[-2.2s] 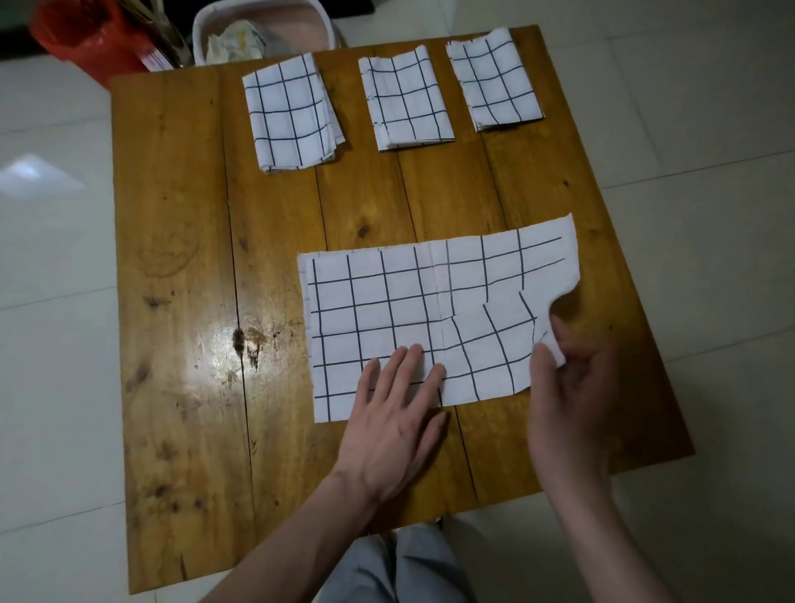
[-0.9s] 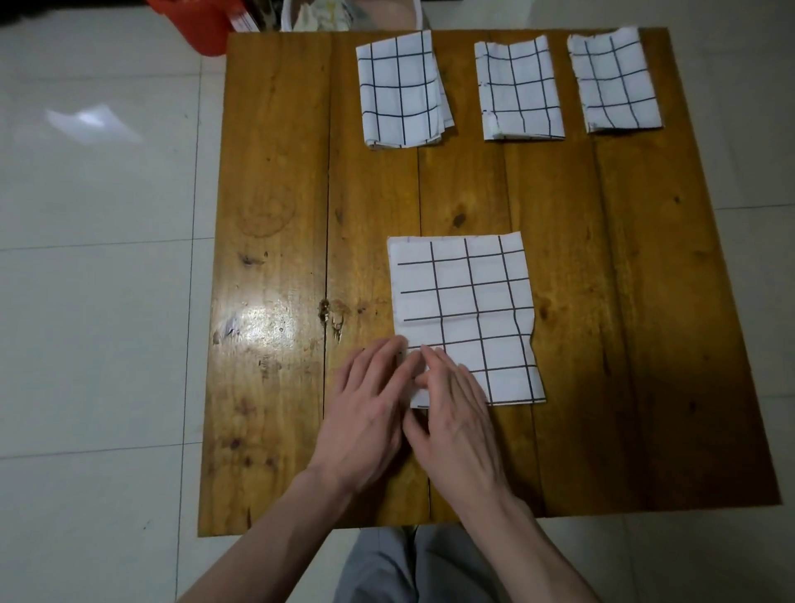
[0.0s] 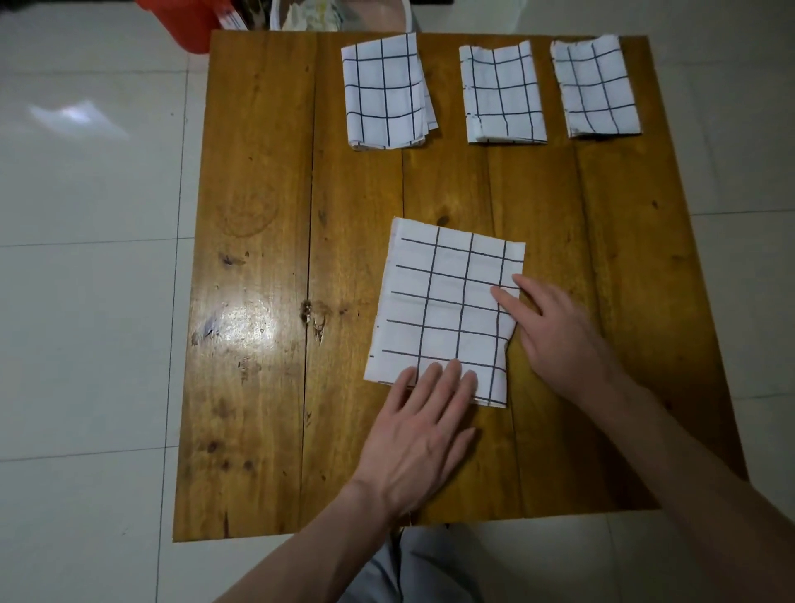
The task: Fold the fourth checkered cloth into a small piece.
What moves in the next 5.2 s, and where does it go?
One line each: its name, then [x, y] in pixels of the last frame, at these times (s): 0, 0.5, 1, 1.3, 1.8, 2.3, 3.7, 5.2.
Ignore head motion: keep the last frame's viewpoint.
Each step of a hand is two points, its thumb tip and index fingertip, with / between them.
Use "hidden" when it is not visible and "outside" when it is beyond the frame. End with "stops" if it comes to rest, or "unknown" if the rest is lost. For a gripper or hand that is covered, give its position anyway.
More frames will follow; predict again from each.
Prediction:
white checkered cloth: [447, 311] [461, 314] [460, 316] [460, 317] [458, 317] [460, 318] [472, 321] [431, 327]
left hand: [468, 425]/[461, 374] [410, 383]/[394, 333] [437, 425]/[431, 368] [424, 437]/[411, 371] [404, 439]/[387, 372] [447, 418]/[446, 366] [482, 423]/[475, 377] [405, 406]/[402, 360]
right hand: [528, 326]/[503, 285] [505, 409]/[506, 364] [451, 416]/[453, 365] [462, 424]/[468, 366] [510, 414]/[524, 358] [553, 375]/[556, 343] [532, 371]/[535, 353] [481, 307]/[462, 267]

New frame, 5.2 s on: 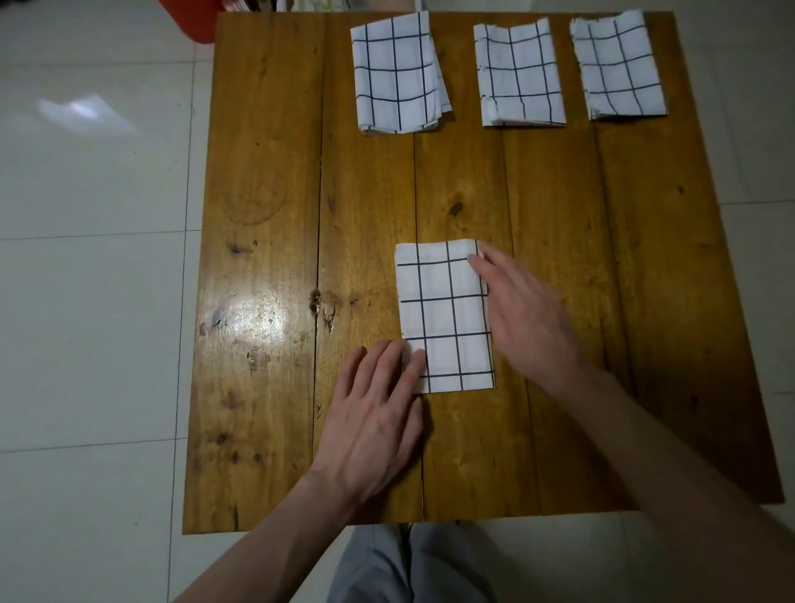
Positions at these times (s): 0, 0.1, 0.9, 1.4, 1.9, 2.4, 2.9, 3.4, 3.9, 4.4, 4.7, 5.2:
white checkered cloth: [443, 317] [443, 316] [476, 305] [476, 305] [479, 306] [478, 306] [479, 311] [478, 333] [481, 350] [534, 369] [761, 423] hidden
left hand: [417, 399]/[413, 351] [421, 397]/[414, 350] [441, 391]/[431, 338] [438, 395]/[438, 341] [436, 396]/[435, 344] [445, 399]/[432, 341] [441, 393]/[431, 342] [445, 350]/[416, 323] [457, 365]/[431, 342] [490, 348]/[475, 343] [601, 370]/[576, 375] unknown
right hand: [496, 297]/[476, 255] [501, 285]/[462, 248] [521, 367]/[547, 329] [442, 389]/[453, 335] [447, 400]/[462, 340] [504, 392]/[523, 338] [523, 359]/[535, 324] [494, 323]/[515, 287] [501, 337]/[509, 323] [546, 356]/[540, 325] outside/[777, 374] unknown

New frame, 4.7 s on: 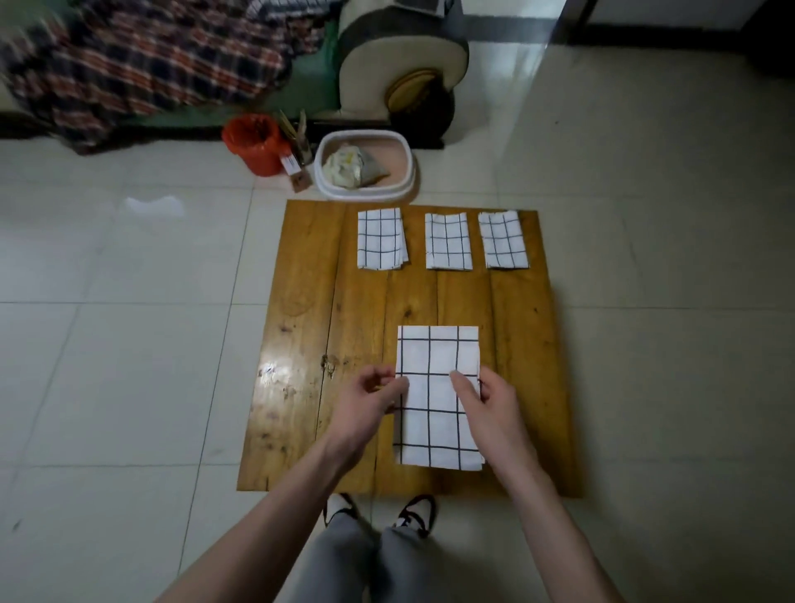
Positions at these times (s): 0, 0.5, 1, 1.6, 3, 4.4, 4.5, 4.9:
white checkered cloth: [437, 395] [341, 394] [55, 383] outside outside outside outside [414, 41]
left hand: [406, 382]/[403, 385] [290, 374]/[301, 376] outside outside outside outside outside [437, 51]/[448, 50]
right hand: [447, 368]/[453, 386] [372, 369]/[379, 393] [86, 365]/[95, 376] outside outside outside/[377, 1] [396, 10]/[386, 12] [403, 57]/[397, 57]

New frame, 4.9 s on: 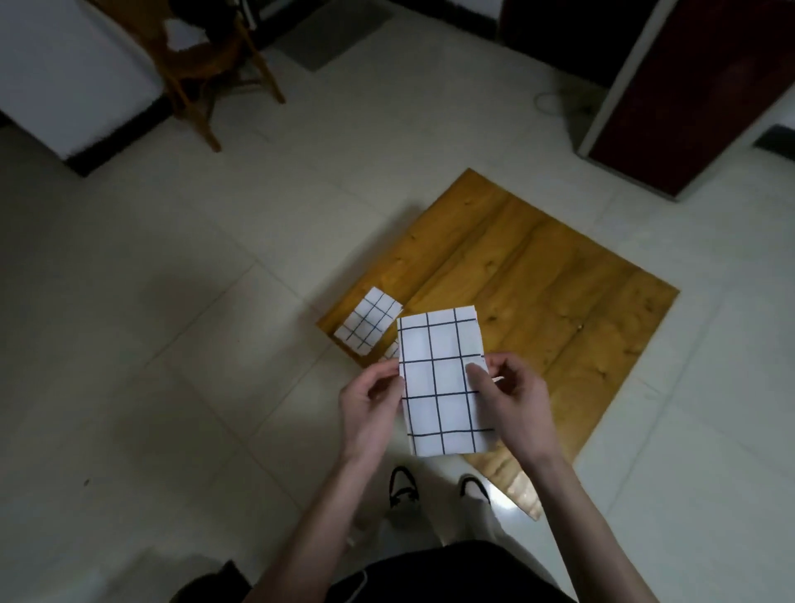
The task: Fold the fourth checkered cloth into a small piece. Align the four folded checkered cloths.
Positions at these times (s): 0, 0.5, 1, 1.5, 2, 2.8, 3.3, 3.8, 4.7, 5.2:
white checkered cloth: [445, 380] [519, 413] [525, 445] [533, 453] [537, 453] [529, 452] stops
left hand: [403, 384]/[404, 364] [486, 389]/[493, 370] [506, 418]/[511, 408] [517, 433]/[522, 422] [521, 440]/[521, 422] [510, 412]/[495, 374] [401, 329]/[390, 293] [330, 264]/[338, 241] [340, 270]/[349, 257] [352, 286]/[360, 274]
right hand: [473, 368]/[476, 374] [558, 414]/[558, 420] [549, 455]/[552, 460] [553, 459]/[555, 462] [558, 465]/[575, 459] [594, 446]/[631, 409] [477, 348]/[518, 319] [370, 276]/[419, 263] [354, 290]/[390, 283] [364, 305]/[389, 298]

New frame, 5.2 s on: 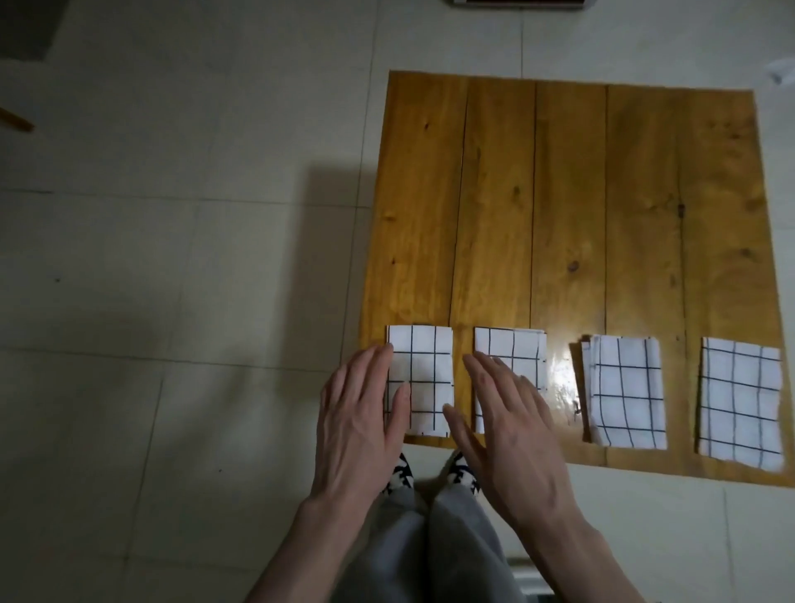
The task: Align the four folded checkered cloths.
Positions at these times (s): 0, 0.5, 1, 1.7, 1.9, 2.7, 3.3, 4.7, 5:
folded checkered cloth with uneven edges: [625, 392] [625, 392] [625, 392] [625, 392] [625, 392] [625, 392] [625, 392] [600, 382] [599, 381]
left hand: [400, 385]/[387, 348] [402, 403]/[401, 372] [392, 401]/[393, 365] [457, 392]/[458, 363] [490, 400]/[492, 372] [479, 416]/[484, 377] [509, 412]/[507, 383] [581, 411]/[577, 378] [581, 411]/[578, 378]
right hand: [449, 407]/[469, 359] [425, 428]/[428, 372] [416, 414]/[417, 368] [490, 394]/[503, 361] [507, 401]/[527, 368] [502, 398]/[528, 363] [536, 406]/[562, 373] [604, 405]/[616, 374] [603, 405]/[616, 374]

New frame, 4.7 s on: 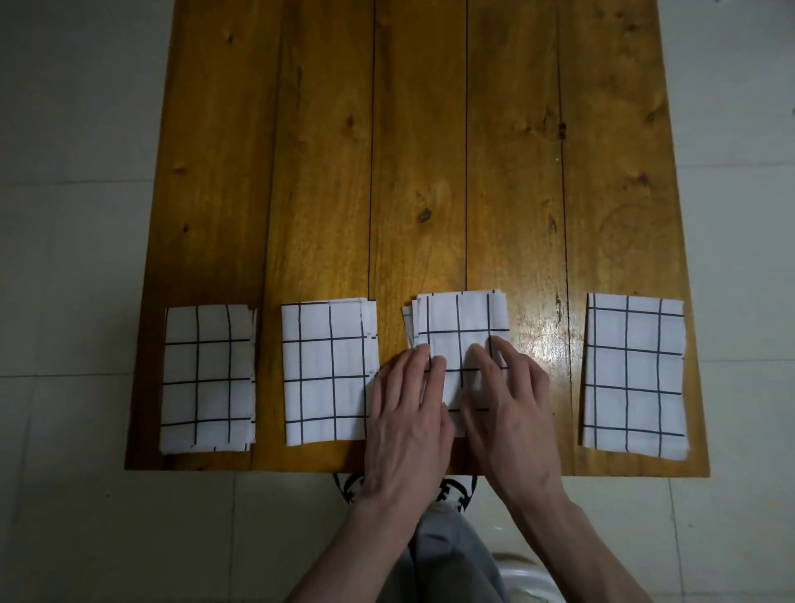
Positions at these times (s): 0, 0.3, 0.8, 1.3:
left hand: [437, 404]/[434, 360] [437, 404]/[434, 361] [474, 401]/[471, 358] [583, 395]/[571, 356]
right hand: [465, 393]/[481, 350] [467, 393]/[481, 351] [522, 388]/[540, 341] [652, 391]/[662, 341]

